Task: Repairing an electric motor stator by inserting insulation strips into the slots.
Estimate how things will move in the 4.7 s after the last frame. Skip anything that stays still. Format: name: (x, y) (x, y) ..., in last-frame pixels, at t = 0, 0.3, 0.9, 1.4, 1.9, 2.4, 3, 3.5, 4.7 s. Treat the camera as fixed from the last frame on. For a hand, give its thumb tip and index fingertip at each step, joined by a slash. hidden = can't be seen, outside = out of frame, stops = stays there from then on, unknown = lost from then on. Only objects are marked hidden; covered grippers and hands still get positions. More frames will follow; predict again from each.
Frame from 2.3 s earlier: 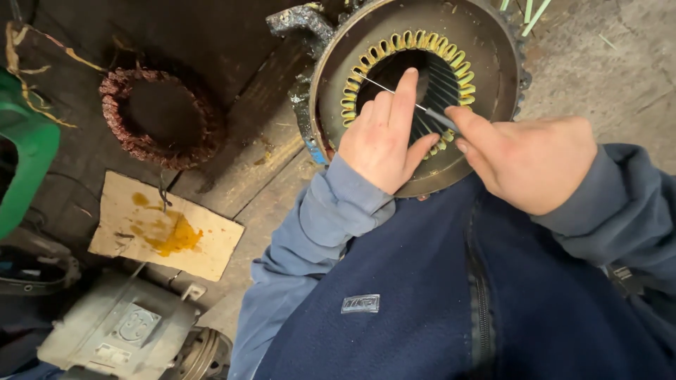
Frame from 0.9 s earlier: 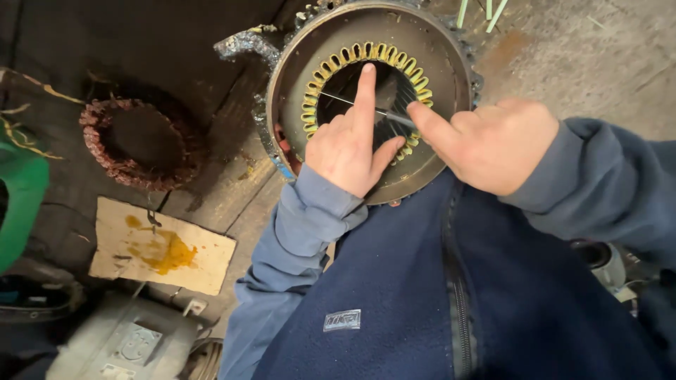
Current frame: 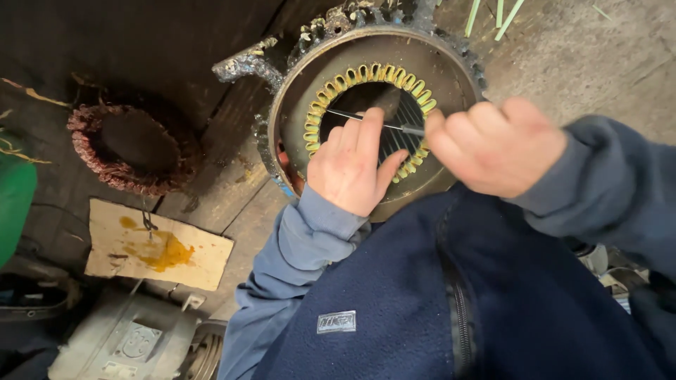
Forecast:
thin knife with dark handle: (395, 128) (400, 119) (397, 127) (395, 109) (381, 138) (382, 137) (371, 124) (376, 105) (414, 138)
left hand: (404, 157)/(380, 105) (403, 154)/(379, 101) (399, 149)/(381, 107) (403, 153)/(378, 93) (393, 147)/(379, 118) (323, 144)/(288, 123) (338, 133)/(308, 83) unknown
right hand: (454, 139)/(439, 109) (421, 134)/(451, 136) (428, 144)/(430, 115) (445, 121)/(434, 98) (418, 161)/(410, 123) (418, 157)/(408, 127) (404, 141)/(407, 128) (409, 114)/(419, 99) (436, 148)/(426, 123)

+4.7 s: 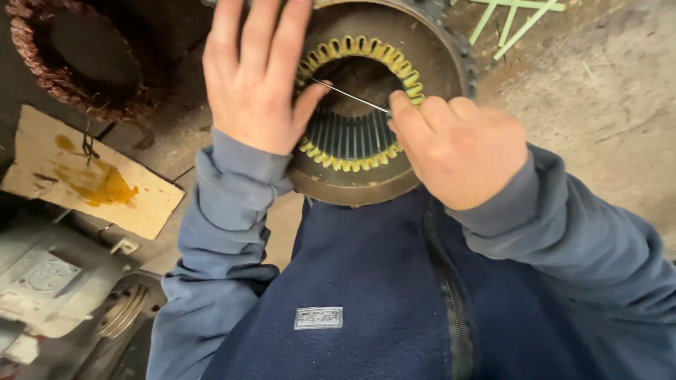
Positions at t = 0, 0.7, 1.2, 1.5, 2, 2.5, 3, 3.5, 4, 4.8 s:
thin knife with dark handle: (380, 109) (366, 74) (376, 82) (380, 94) (388, 94) (383, 103) (384, 123) (340, 86) (336, 85) (329, 82)
left hand: (318, 91)/outside (321, 80)/outside (315, 80)/outside (324, 92)/(319, 2) (322, 92)/(311, 1) (319, 92)/outside (337, 112)/(339, 43) (363, 134)/(378, 99) (363, 134)/(358, 127) (355, 134)/(365, 106)
right hand: (400, 128)/(397, 96) (412, 96)/(405, 57) (424, 112)/(406, 63) (414, 118)/(401, 75) (418, 124)/(410, 82) (410, 120)/(405, 96) (404, 142)/(401, 116) (378, 166)/(374, 123) (372, 164)/(370, 124) (367, 174)/(368, 126)

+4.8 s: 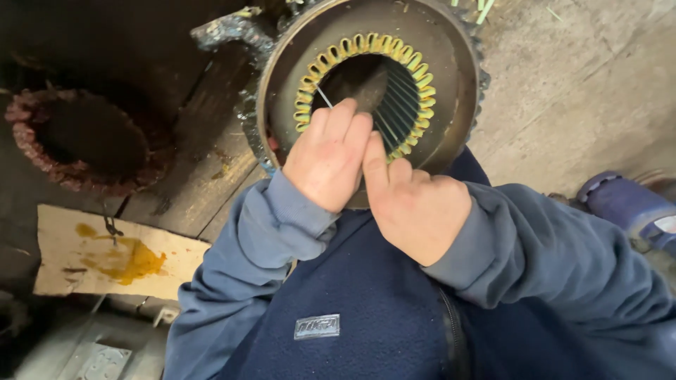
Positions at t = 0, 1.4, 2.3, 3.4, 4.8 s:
thin knife with dark handle: (331, 104) (333, 101) (333, 89) (381, 104) (330, 87)
left hand: (366, 144)/(369, 116) (365, 139)/(364, 131) (354, 148)/(370, 95) (372, 151)/(366, 146) (377, 150)/(368, 144)
right hand: (390, 179)/(378, 134) (396, 158)/(380, 122) (380, 136)/(384, 119) (422, 130)/(413, 105) (366, 110)/(355, 85)

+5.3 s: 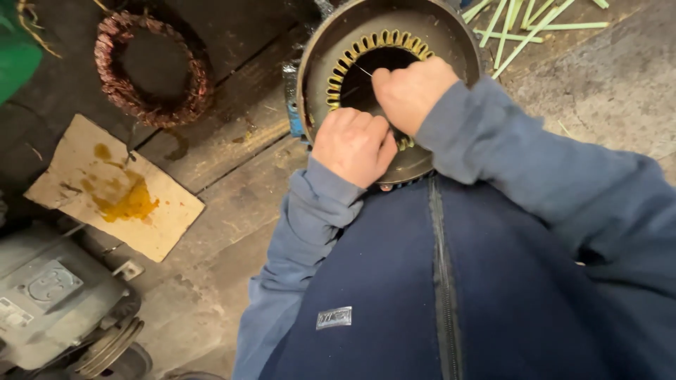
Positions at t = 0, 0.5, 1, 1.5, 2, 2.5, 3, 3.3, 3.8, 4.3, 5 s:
thin knife with dark handle: (365, 72) (420, 32) (480, 121) (535, 142) (490, 80) (450, 106) (394, 90) (392, 92) (389, 72) (392, 82) (395, 71)
pale green insulation strip: hidden hidden hidden (343, 102) (462, 45) hidden hidden hidden hidden hidden hidden
left hand: (391, 134)/(381, 137) (387, 136)/(377, 139) (349, 88)/(341, 80) (325, 122)/(321, 122) (448, 63)/(445, 49) (401, 146)/(403, 83) (391, 108)/(384, 74) (391, 106)/(380, 78) (385, 116)/(383, 56) (385, 121)/(386, 67) (383, 124)/(384, 53)
right hand: (389, 93)/(396, 87) (427, 59)/(438, 53) (477, 136)/(475, 120) (542, 141)/(537, 111) (503, 110)/(488, 97) (471, 127)/(464, 98) (413, 121)/(404, 86) (409, 117)/(401, 82) (428, 111)/(404, 60) (412, 111)/(405, 76) (413, 94)/(409, 68)

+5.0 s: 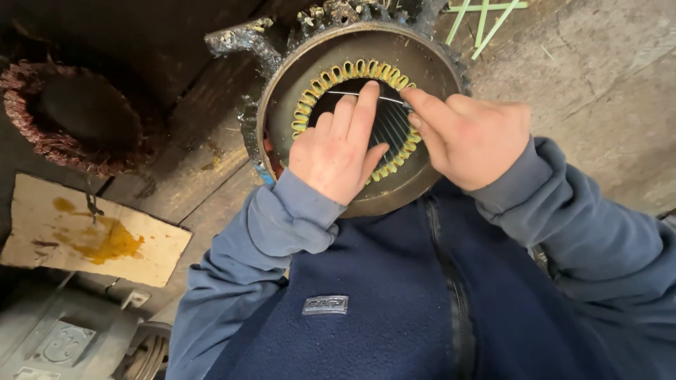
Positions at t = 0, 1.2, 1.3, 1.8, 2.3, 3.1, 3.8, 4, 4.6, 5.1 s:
thin knife with dark handle: (389, 99) (360, 114) (351, 102) (366, 116) (352, 118) (349, 118) (369, 125) (360, 128) (348, 111) (351, 103)
left hand: (383, 151)/(373, 81) (380, 155)/(357, 156) (373, 162)/(348, 168) (377, 188)/(351, 191) (367, 151)/(360, 145) (360, 156)/(354, 149) (356, 168)/(366, 150) (356, 175)/(360, 165) (364, 150)/(371, 105) (357, 131)/(371, 89)
right hand: (413, 122)/(404, 94) (393, 150)/(381, 105) (383, 137)/(373, 98) (389, 142)/(389, 129) (383, 183)/(382, 142) (374, 181)/(374, 141) (383, 157)/(379, 122) (388, 164)/(380, 126) (384, 163)/(375, 123) (379, 150)/(379, 110)

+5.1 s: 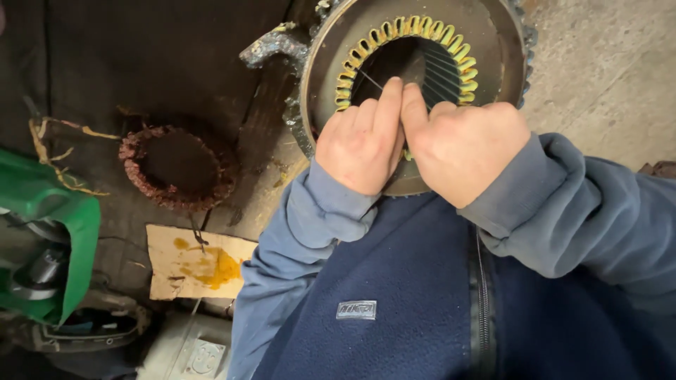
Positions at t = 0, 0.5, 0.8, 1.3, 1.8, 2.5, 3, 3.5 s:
thin knife with dark handle: (379, 87) (391, 87) (399, 87) (384, 73) (383, 80) (381, 88) (441, 98) (634, 22)
left hand: (396, 114)/(397, 64) (397, 114)/(390, 73) (405, 118)/(412, 71) (401, 121)/(402, 72) (397, 118)/(410, 68) (341, 99)/(350, 86) (357, 53)/(353, 52) (601, 16)/outside
right hand: (424, 128)/(412, 84) (428, 116)/(425, 97) (441, 120)/(435, 92) (429, 126)/(423, 83) (409, 105)/(410, 88) (409, 77)/(415, 76) (460, 117)/(468, 105) (629, 40)/(641, 21)

